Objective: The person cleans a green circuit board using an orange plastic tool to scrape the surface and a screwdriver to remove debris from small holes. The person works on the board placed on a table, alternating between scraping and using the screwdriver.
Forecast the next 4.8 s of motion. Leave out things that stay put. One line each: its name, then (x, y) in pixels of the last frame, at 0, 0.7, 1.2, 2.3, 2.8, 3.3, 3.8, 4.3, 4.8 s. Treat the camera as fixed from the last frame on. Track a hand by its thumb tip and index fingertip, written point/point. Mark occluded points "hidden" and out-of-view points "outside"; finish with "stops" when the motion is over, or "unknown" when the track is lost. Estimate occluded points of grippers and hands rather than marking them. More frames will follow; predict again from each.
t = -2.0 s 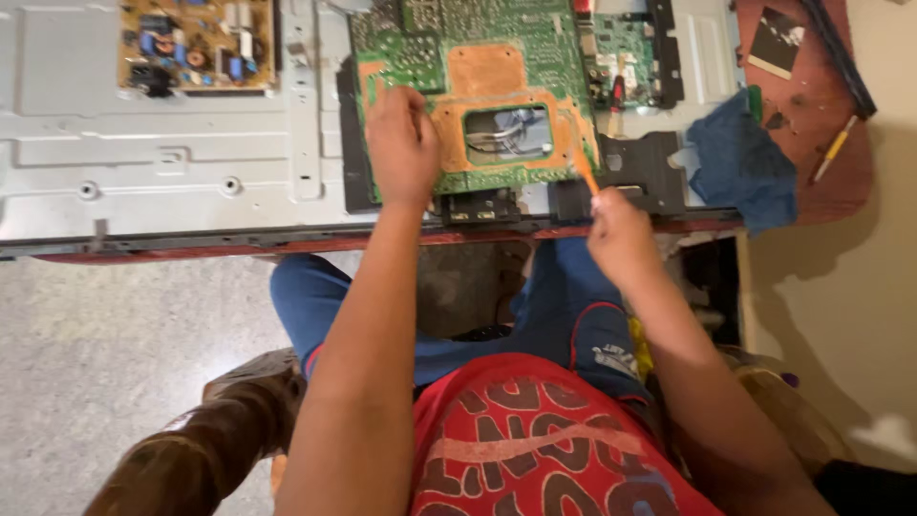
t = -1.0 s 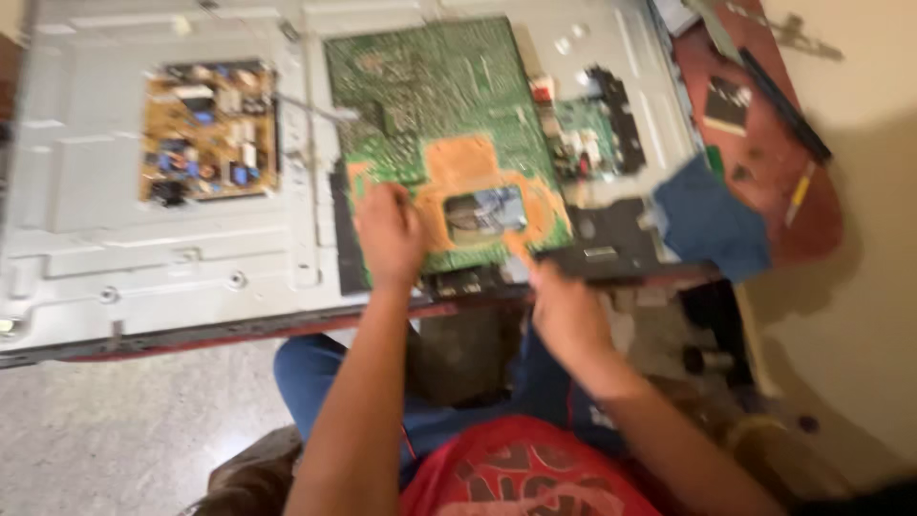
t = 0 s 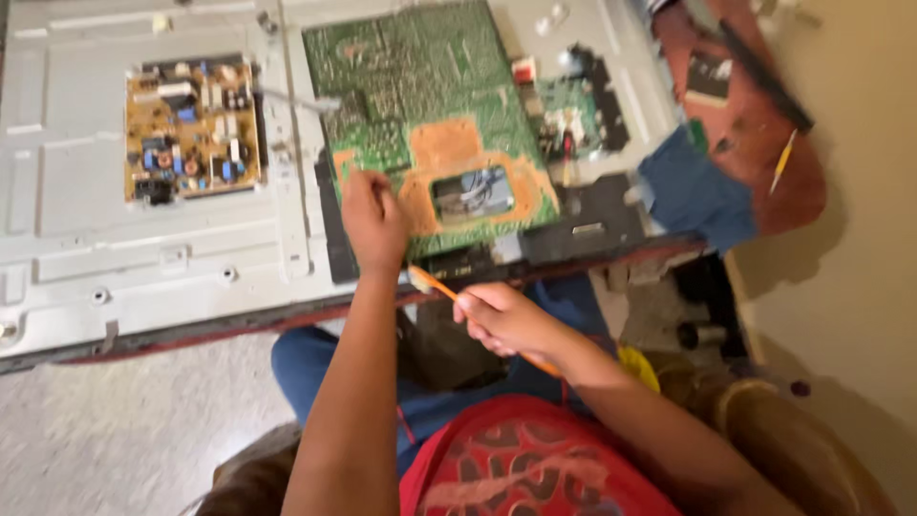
orange toothbrush: (473, 311) (459, 322) (513, 319) (489, 312) (524, 297) (476, 214) (490, 141) (535, 180) (536, 197)
left hand: (381, 193)/(383, 187) (377, 182)/(383, 181) (377, 182)/(386, 181) (357, 175)/(366, 174) (357, 221)/(342, 194) (396, 250)/(363, 211) (392, 257)/(357, 215) (385, 254)/(354, 212) (362, 255)/(334, 226)
right hand: (474, 310)/(473, 324) (465, 338)/(454, 335) (515, 289)/(502, 299) (486, 326)/(480, 322) (519, 279)/(513, 280) (484, 223)/(477, 221) (496, 158)/(496, 149) (542, 195)/(546, 187) (551, 217)/(552, 211)

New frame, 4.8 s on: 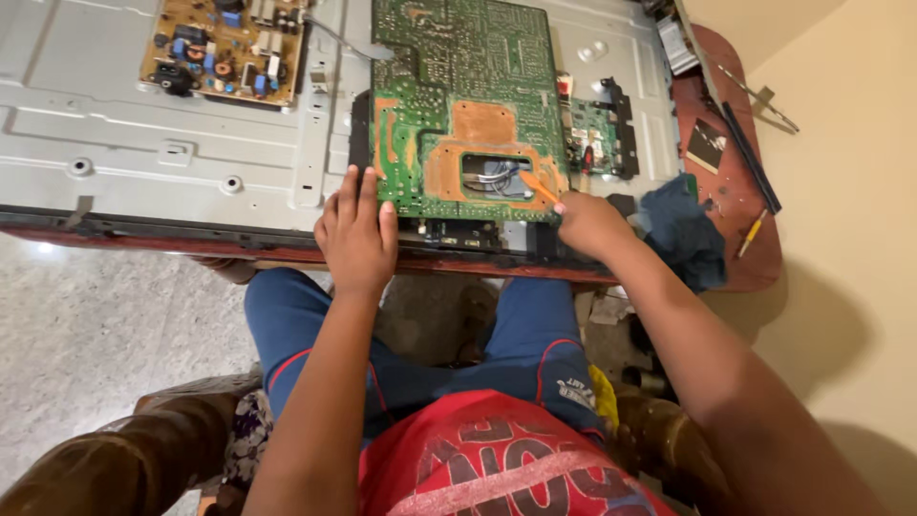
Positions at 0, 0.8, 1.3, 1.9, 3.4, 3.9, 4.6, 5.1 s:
orange toothbrush: (555, 202) (585, 191) (584, 232) (586, 226) (574, 248) (572, 196) (503, 144) (530, 136)
left hand: (389, 211)/(369, 175) (381, 210)/(367, 178) (381, 213)/(364, 180) (380, 211)/(364, 178) (383, 204)/(369, 170) (368, 181)/(364, 167) stops
right hand: (564, 223)/(565, 219) (590, 203)/(593, 207) (586, 232)/(593, 243) (580, 219)/(581, 240) (574, 263)/(577, 263) (570, 208)/(574, 205) (509, 168)/(510, 159) (537, 156)/(539, 152)

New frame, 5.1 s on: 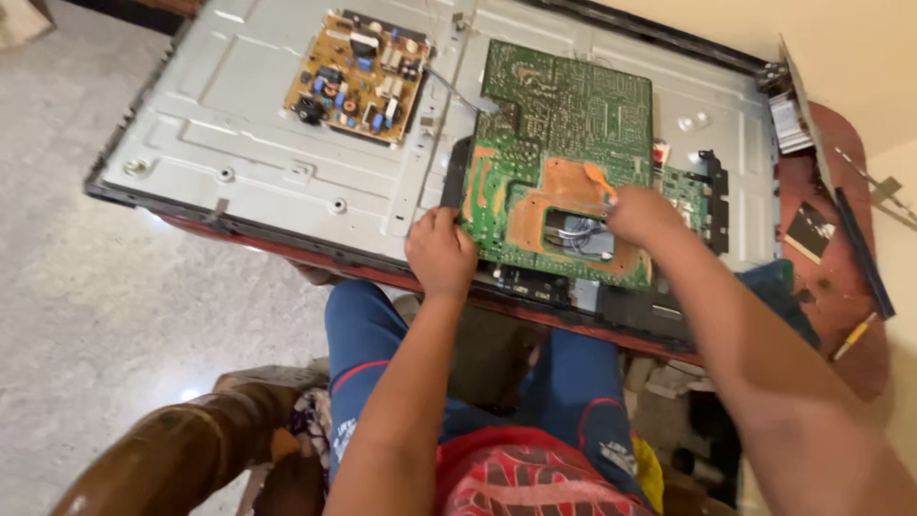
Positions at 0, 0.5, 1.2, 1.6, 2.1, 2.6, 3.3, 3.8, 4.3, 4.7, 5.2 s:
orange toothbrush: (613, 195) (561, 228) (584, 264) (591, 270) (617, 290) (673, 304) (706, 287) (642, 296) stops
red and black metal scraper tool: (675, 225) (675, 225) (675, 225) (675, 225) (675, 225) (675, 225) (675, 225) (675, 225) (675, 225) (674, 229) (713, 224)
left hand: (457, 225)/(456, 213) (453, 223)/(451, 213) (453, 219)/(451, 209) (456, 219)/(454, 208) (454, 219)/(453, 206) (452, 217)/(452, 200) (453, 218)/(444, 203) (435, 227)/(428, 206) (444, 226)/(439, 209) stops
right hand: (617, 216)/(620, 212) (572, 253)/(570, 247) (589, 286)/(591, 282) (599, 288)/(604, 288) (620, 309)/(626, 307) (676, 328)/(681, 318) (707, 278)/(713, 277) (741, 262)/(749, 258) (667, 256)/(671, 232) (677, 240)/(669, 224) (692, 228)/(679, 212)

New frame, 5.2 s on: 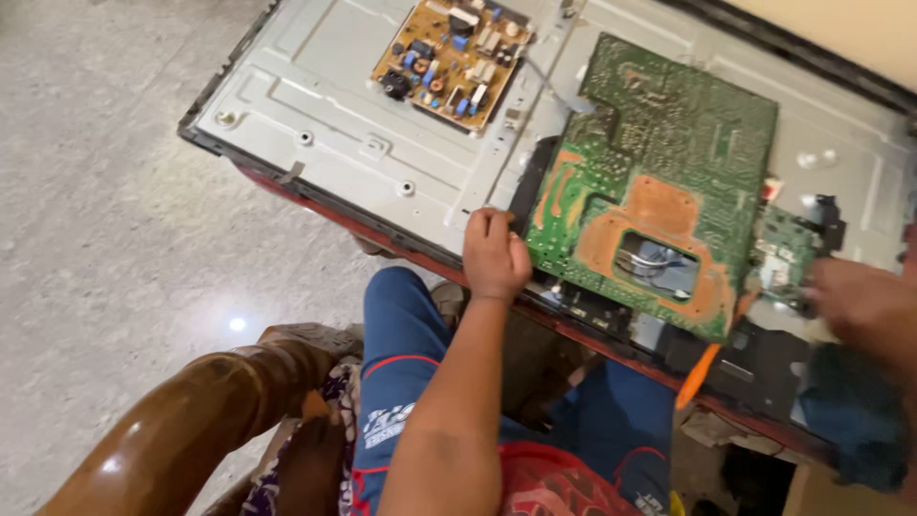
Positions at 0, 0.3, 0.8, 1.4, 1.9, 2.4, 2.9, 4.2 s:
red and black metal scraper tool: (817, 292) (757, 267) (609, 204) (584, 206) (570, 233) (573, 244) (578, 233) (593, 204)
right hand: (785, 287)/(774, 266) (834, 326)/(853, 296) (633, 232)/(616, 210) (571, 220)/(583, 213) (561, 240)/(573, 240) (559, 250)/(574, 250) (559, 242)/(574, 238) (573, 209)/(584, 216)

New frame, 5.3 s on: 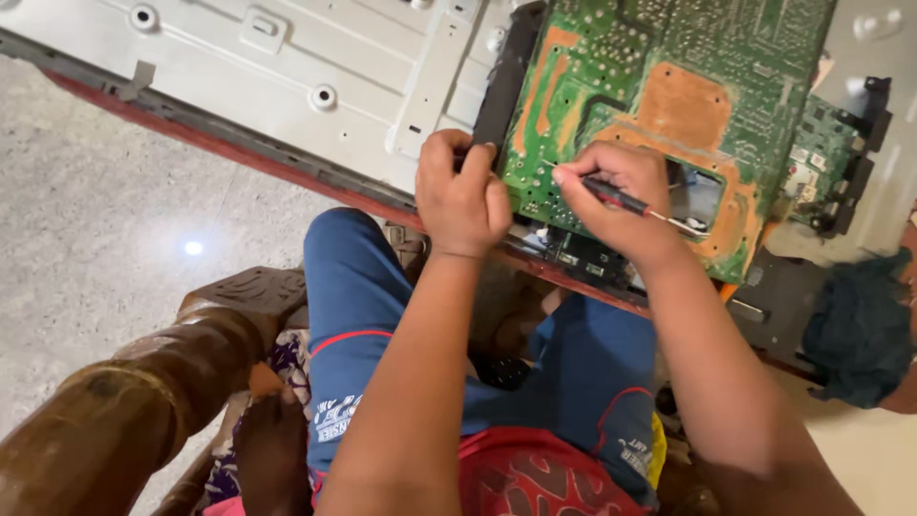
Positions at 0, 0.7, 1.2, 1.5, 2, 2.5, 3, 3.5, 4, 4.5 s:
red and black metal scraper tool: (616, 196) (607, 201) (597, 204) (598, 196) (598, 190) (590, 193) (594, 193) (592, 205) (581, 194) (596, 193)
right hand: (560, 175)/(573, 180) (553, 170)/(567, 175) (546, 181)/(561, 186) (543, 172)/(558, 179) (545, 166)/(560, 173) (542, 163)/(555, 172) (537, 167)/(551, 179) (541, 178)/(559, 184) (537, 170)/(555, 176) (538, 166)/(553, 175)

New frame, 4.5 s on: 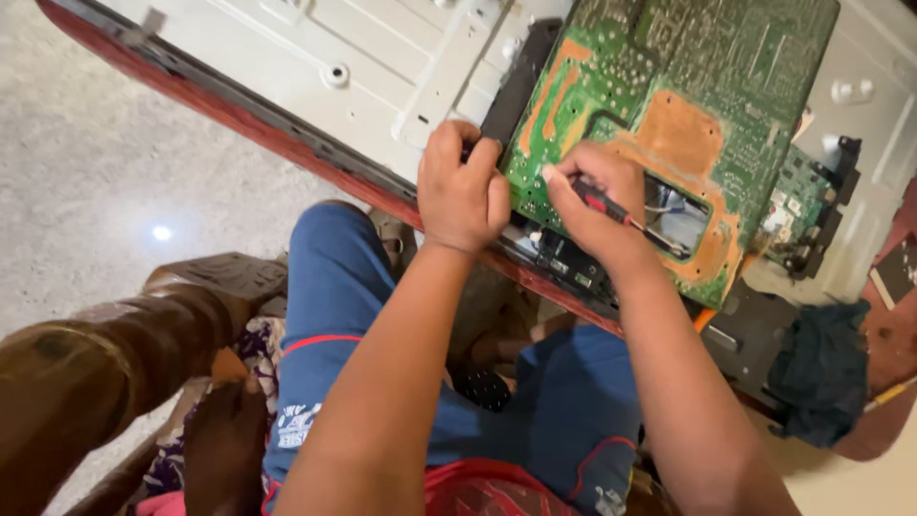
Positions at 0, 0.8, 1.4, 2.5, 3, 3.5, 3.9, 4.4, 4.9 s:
red and black metal scraper tool: (602, 204) (599, 182) (676, 195) (605, 149) (598, 201) (619, 150) (650, 125) (643, 132) (659, 122)
left hand: (497, 172)/(493, 151) (497, 172)/(495, 149) (668, 195)/(687, 153) (512, 181)/(482, 132) (503, 176)/(483, 131) (501, 173)/(484, 130) (495, 175)/(483, 127) (500, 169)/(484, 129) (505, 166)/(488, 127)
right hand: (547, 171)/(560, 182) (545, 167)/(563, 178) (585, 182)/(602, 163) (553, 166)/(555, 171) (549, 172)/(562, 176) (560, 174)/(577, 172) (590, 159)/(628, 134) (588, 146)/(608, 142) (612, 139)/(611, 148)

